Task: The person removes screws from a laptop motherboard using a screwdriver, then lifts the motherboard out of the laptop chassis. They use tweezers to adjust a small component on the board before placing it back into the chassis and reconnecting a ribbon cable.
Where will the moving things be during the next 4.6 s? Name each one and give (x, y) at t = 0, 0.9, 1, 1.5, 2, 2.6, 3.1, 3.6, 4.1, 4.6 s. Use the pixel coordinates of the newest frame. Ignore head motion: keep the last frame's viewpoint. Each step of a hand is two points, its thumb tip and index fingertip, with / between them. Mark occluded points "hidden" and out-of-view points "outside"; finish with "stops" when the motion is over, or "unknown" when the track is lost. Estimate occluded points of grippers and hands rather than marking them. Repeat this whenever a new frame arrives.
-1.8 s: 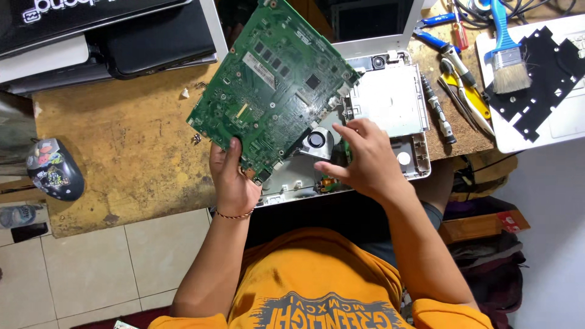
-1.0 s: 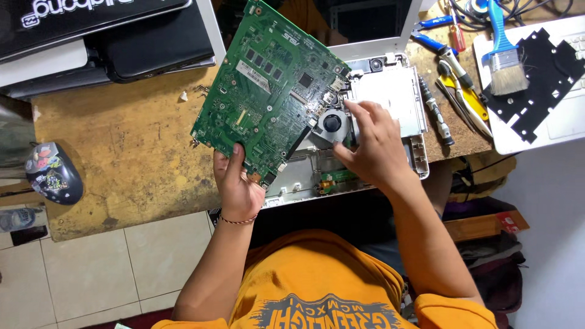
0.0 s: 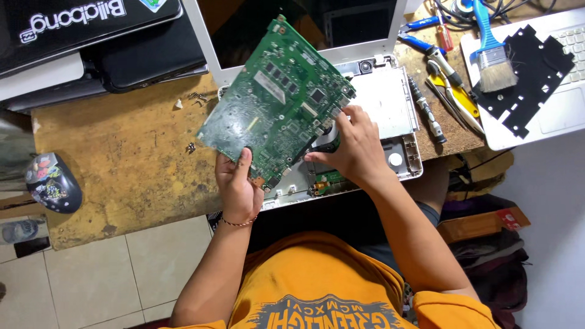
green laptop motherboard: (277, 103) (325, 157) (327, 154) (321, 141) (288, 155) (301, 158) (298, 153) (293, 148) stops
metal tweezers: (452, 110) (452, 110) (452, 110) (452, 110) (439, 91) (442, 152) (371, 178) (346, 180) (343, 177) (338, 179)
silver cooling fan: (326, 138) hidden hidden hidden (323, 125) hidden hidden hidden hidden hidden
left hand: (244, 159)/(237, 149) (280, 167)/(278, 168) (275, 173)/(275, 164) (285, 199)/(283, 178) (247, 158)/(259, 146) (286, 181)/(269, 192) (287, 177)/(281, 154) (284, 174)/(280, 151) (285, 176)/(282, 153) (286, 171)/(283, 151)
right hand: (308, 155)/(336, 128) (381, 145)/(377, 126) (387, 142)/(387, 126) (373, 150)/(377, 141) (439, 103)/(443, 92) (452, 134)/(434, 150) (403, 161)/(344, 172) (316, 164)/(326, 164) (316, 161)/(323, 162) (315, 157)/(316, 164)

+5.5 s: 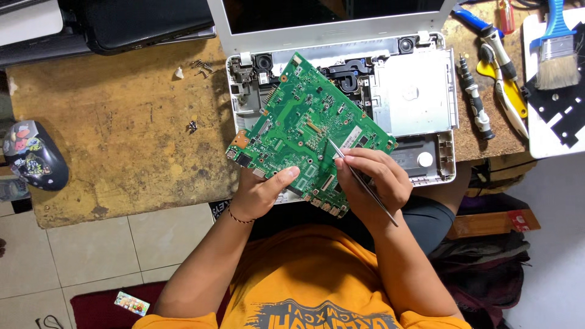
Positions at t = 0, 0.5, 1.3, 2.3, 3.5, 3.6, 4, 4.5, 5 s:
green laptop motherboard: (309, 135) (310, 132) (308, 132) (309, 132) (308, 136) (307, 132) (307, 133) (289, 133) (275, 137)
metal tweezers: (362, 181) (359, 183) (359, 179) (360, 180) (384, 175) (371, 179) (361, 178) (523, 95) (460, 95)
left hand: (294, 171)/(288, 141) (295, 168)/(282, 135) (293, 169)/(278, 133) (295, 168)/(285, 135) (292, 166)/(280, 135) (290, 165)/(279, 134) (290, 161)/(282, 136) (262, 168)/(251, 147) (249, 164)/(243, 159)
right hand: (337, 156)/(342, 160) (343, 153)/(342, 159) (334, 156)/(337, 161) (335, 154)/(339, 159) (359, 143)/(363, 143) (339, 154)/(348, 155) (333, 157)/(337, 158) (503, 99)/(497, 116) (467, 110)/(468, 110)

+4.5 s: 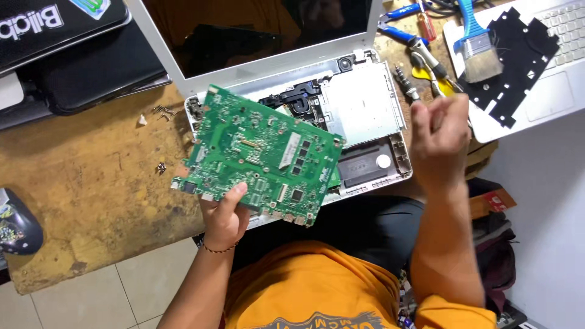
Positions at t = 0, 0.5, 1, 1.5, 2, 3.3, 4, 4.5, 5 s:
green laptop motherboard: (259, 157) (247, 163) (266, 161) (290, 127) (283, 121) (257, 169) (254, 162) (248, 165) (244, 167)
metal tweezers: (439, 94) (401, 99) (405, 123) stops
left hand: (238, 195)/(224, 177) (226, 193)/(219, 189) (233, 191)/(229, 192) (240, 160)/(237, 127) (241, 165)/(241, 151) (139, 23)/(146, 41) (130, 6)/(142, 25) (134, 10)/(142, 23) (136, 17)/(145, 32)
right hand: (425, 100)/(427, 114) (410, 111)/(412, 111) (361, 136)/(356, 124) (349, 153)/(344, 137) (344, 139)/(336, 128) (298, 174)/(300, 172) (294, 167)/(294, 161) (283, 172)/(290, 177) (281, 172)/(295, 184)

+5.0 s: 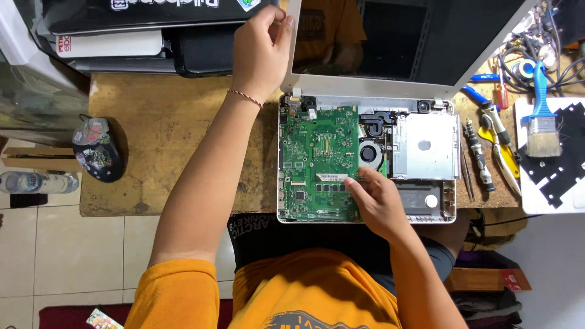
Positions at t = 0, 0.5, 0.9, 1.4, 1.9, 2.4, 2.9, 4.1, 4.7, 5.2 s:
silver cooling fan: (368, 154) (368, 154) (368, 154) (371, 153) (373, 153) (381, 152) (373, 156) stops
left hand: (290, 18)/(288, 31) (285, 35)/(286, 39) (289, 48)/(279, 27) (340, 119)/(345, 108) (339, 130)/(354, 113) (336, 130)/(354, 112) (332, 133)/(354, 109) (334, 132)/(345, 118) stops
right hand: (348, 180)/(358, 194) (341, 183)/(367, 198) (358, 176)/(371, 163) (370, 184)/(369, 134) (373, 178)/(372, 139) (384, 175)/(382, 138) (375, 178)/(377, 142) (368, 138)/(366, 127) (366, 139)/(366, 127) (367, 131)/(367, 128)

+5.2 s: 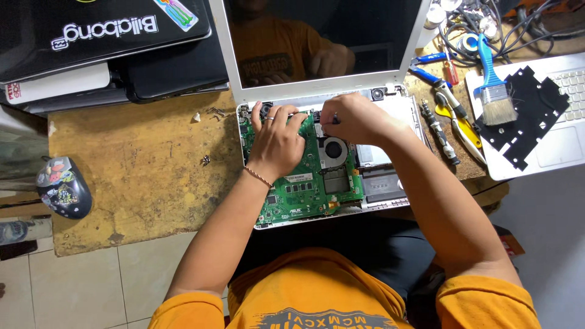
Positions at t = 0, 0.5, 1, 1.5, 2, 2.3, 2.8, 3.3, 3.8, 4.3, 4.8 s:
left hand: (295, 133)/(305, 118) (301, 136)/(303, 118) (308, 143)/(304, 118) (306, 146)/(308, 130) (311, 160)/(306, 147) (312, 160)/(313, 135) (311, 159)/(306, 131) (311, 160)/(306, 132) (314, 159)/(306, 127) (314, 157)/(314, 127) (315, 159)/(316, 127)
right hand: (325, 127)/(326, 125) (326, 130)/(326, 119) (326, 132)/(324, 120) (338, 165)/(338, 137) (335, 169)/(334, 139) (333, 166)/(329, 140) (327, 135)/(326, 119) (325, 133)/(325, 118) (320, 133)/(319, 121) (328, 144)/(327, 131) (329, 149)/(324, 129)

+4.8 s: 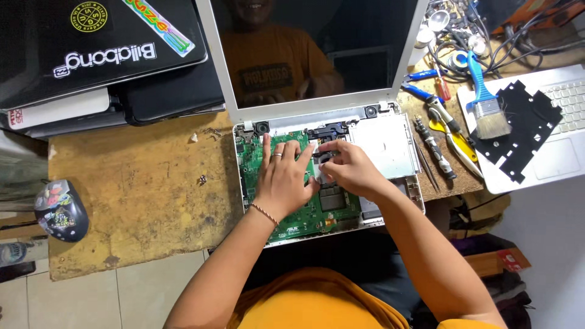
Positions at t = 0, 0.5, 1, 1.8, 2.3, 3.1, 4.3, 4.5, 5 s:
black and silver screwdriver: (434, 149) (434, 149) (434, 149) (443, 141) (365, 172) (361, 176) (364, 176) stops
left hand: (311, 177)/(312, 146) (310, 180)/(311, 149) (334, 200)/(320, 200) (267, 205)/(269, 204) (192, 196)/(191, 191) (192, 184)/(196, 178) (195, 184)/(201, 184) (198, 182)/(205, 182) (204, 180)/(206, 180)
right hand: (325, 168)/(320, 148) (340, 181)/(334, 154) (412, 191)/(419, 175) (460, 164)/(451, 167) (382, 185)/(386, 181) stops

